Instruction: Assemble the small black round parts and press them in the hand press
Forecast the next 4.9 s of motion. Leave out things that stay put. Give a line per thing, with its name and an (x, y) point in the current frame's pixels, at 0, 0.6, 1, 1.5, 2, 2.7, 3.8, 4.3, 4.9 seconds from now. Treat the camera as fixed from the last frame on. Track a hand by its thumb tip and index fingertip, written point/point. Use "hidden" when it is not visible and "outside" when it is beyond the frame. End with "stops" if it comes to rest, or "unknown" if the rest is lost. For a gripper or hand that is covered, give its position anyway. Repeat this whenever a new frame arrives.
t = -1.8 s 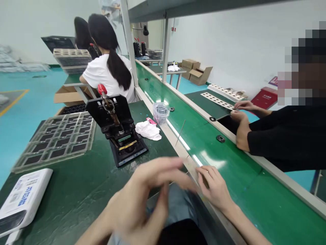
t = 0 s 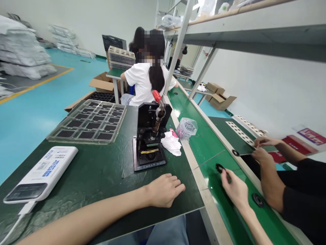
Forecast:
small black round part: (221, 169) (176, 186) (182, 174) (184, 178) (169, 205) (167, 197) (184, 180) (182, 176) (180, 175)
thin white swab stick: hidden hidden hidden hidden hidden (159, 155) (193, 188) (189, 191) (189, 193)
left hand: (194, 194)/(199, 190) (186, 169)/(191, 171) (197, 181)/(197, 177) (199, 199)/(203, 184) (202, 210)/(205, 197) (205, 214)/(206, 197) (203, 215)/(207, 185) stops
right hand: (241, 169)/(240, 170) (205, 184)/(199, 180) (235, 201)/(240, 194) (224, 193)/(222, 193) (187, 160)/(186, 164) (174, 150)/(176, 155) (209, 191)/(208, 198) (204, 194)/(204, 198) (205, 195)/(204, 199)

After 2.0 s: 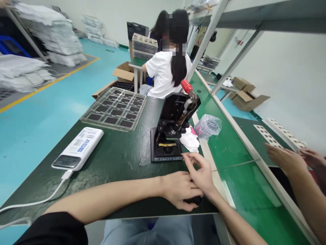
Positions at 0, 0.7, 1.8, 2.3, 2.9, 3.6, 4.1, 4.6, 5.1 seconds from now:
small black round part: (194, 199) (192, 191) (209, 177) (208, 173) (205, 172) (203, 170) (206, 174) (209, 176) (212, 175)
thin white swab stick: hidden (176, 145) (207, 184) (203, 186) (202, 188) (202, 189) (202, 184) (204, 182) (206, 184)
left hand: (214, 206)/(218, 196) (217, 211)/(219, 195) (215, 212)/(222, 184) (217, 210)/(222, 182) stops
right hand: (205, 155)/(203, 159) (192, 143)/(192, 149) (224, 191)/(223, 197) (219, 192)/(218, 196) (219, 193)/(218, 197) (218, 194)/(217, 200) (220, 189)/(218, 192) (224, 185)/(220, 187) (227, 185)/(223, 182)

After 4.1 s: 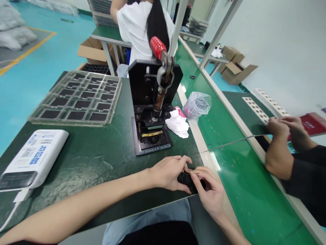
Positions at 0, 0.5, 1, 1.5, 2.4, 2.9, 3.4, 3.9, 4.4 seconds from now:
small black round part: (185, 178) (186, 176) (187, 176) (187, 174) (185, 175) (185, 175) (185, 172) (156, 141) (147, 142)
thin white swab stick: (193, 172) (194, 170) (197, 171) (195, 168) (194, 171) (193, 171) (209, 158) (206, 161) (204, 163)
left hand: (210, 194)/(210, 164) (210, 194)/(210, 165) (209, 193)/(211, 165) (208, 190)/(210, 164) (208, 190)/(210, 164) (208, 189)/(209, 163) (207, 189)/(208, 164) (176, 145)/(175, 135) (172, 143)/(171, 135)
right hand: (211, 174)/(209, 176) (214, 169)/(210, 172) (217, 169)/(213, 166) (215, 168)/(212, 170) (210, 171)/(207, 173) (209, 170)/(207, 176) (227, 160)/(220, 159) (221, 161)/(213, 160) (220, 163)/(213, 161)

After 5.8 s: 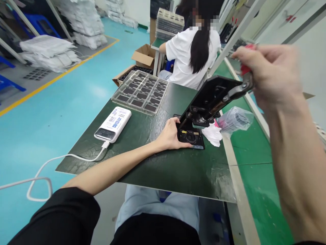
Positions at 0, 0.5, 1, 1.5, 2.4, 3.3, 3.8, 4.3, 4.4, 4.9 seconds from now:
thin white swab stick: hidden hidden hidden outside hidden (228, 135) (228, 135) (231, 138) (231, 140) (251, 142)
hand press lever with red grip: (248, 60) (239, 119) (246, 49) (223, 63) stops
left hand: (211, 147)/(198, 122) (210, 145)/(198, 122) (206, 142)/(195, 120) stops
right hand: (255, 53)/(248, 65) (244, 117)/(252, 115) (272, 45)/(269, 69) outside unknown

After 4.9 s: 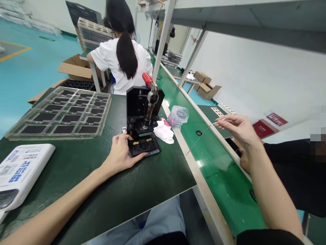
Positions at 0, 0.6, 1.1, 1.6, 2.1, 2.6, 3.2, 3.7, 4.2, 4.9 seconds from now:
small black round part: (144, 145) (144, 145) (144, 145) (144, 145) (144, 145) (144, 145) (144, 148) (194, 133) hidden hidden
small black round part: (199, 133) (199, 133) (199, 133) (199, 133) (199, 133) (199, 133) (199, 133) (199, 133) (199, 133) (180, 146)
thin white swab stick: (200, 138) (202, 143) (205, 168) (199, 153) (166, 162) (169, 174) (178, 201) (173, 190) (169, 178) (170, 180)
left hand: (163, 153)/(151, 139) (164, 153)/(150, 143) (164, 153)/(150, 142) (167, 156)/(159, 149) (181, 172)/(182, 184) (181, 182)/(182, 190) (183, 197)/(188, 204) (182, 189)/(185, 200) (181, 182)/(182, 191) (183, 183)/(183, 192)
right hand: (237, 122)/(235, 121) (222, 144)/(221, 147) (222, 147)/(217, 147) (226, 136)/(219, 132) (194, 160)/(183, 153) (191, 189)/(187, 174) (157, 151)/(164, 141) (208, 137)/(211, 129) unknown

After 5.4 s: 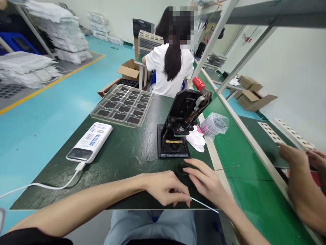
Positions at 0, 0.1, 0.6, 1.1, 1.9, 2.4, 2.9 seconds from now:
small black round part: (182, 169) (179, 173) (181, 174) (180, 178) (180, 174) stops
thin white swab stick: (203, 203) (202, 203) (203, 200) (189, 157) (208, 172) (197, 169) (205, 171)
left hand: (208, 200)/(210, 210) (207, 200)/(210, 209) (207, 196)/(211, 203) (202, 184)/(202, 170) (202, 183)/(202, 165) (201, 183)/(203, 160) (202, 183)/(203, 159)
right hand: (213, 173)/(203, 170) (207, 176)/(198, 173) (220, 201)/(214, 194) (215, 166)/(210, 160) (235, 177)/(231, 174) (223, 172)/(218, 171) (212, 169)/(207, 170)

